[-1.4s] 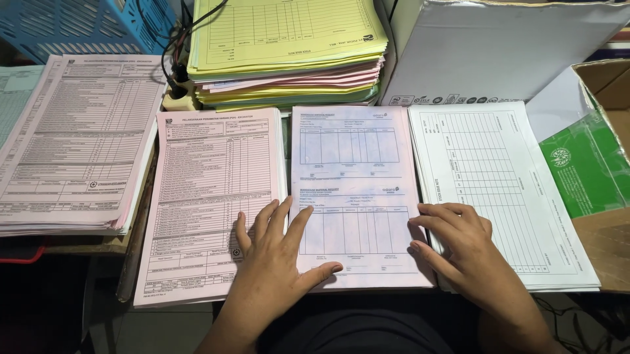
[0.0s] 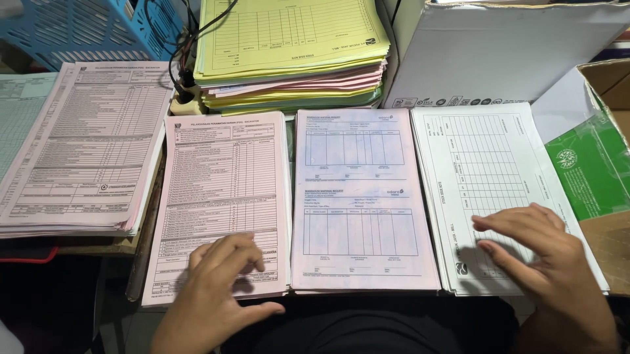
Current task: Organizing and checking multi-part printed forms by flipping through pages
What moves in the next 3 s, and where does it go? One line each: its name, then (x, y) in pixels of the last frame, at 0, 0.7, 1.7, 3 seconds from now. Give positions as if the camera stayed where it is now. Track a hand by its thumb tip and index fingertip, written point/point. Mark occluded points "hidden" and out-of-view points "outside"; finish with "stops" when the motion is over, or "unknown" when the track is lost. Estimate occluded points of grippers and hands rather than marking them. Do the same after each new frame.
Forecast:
pink printed checklist form: (219, 205) (222, 197) (362, 195) (356, 199)
left hand: (284, 316)/(264, 275) (238, 257)/(239, 243) (366, 284)/(377, 278) (297, 307)/(293, 252)
right hand: (481, 251)/(473, 223) (482, 247)/(469, 222) (444, 260)/(424, 249) (470, 268)/(459, 235)

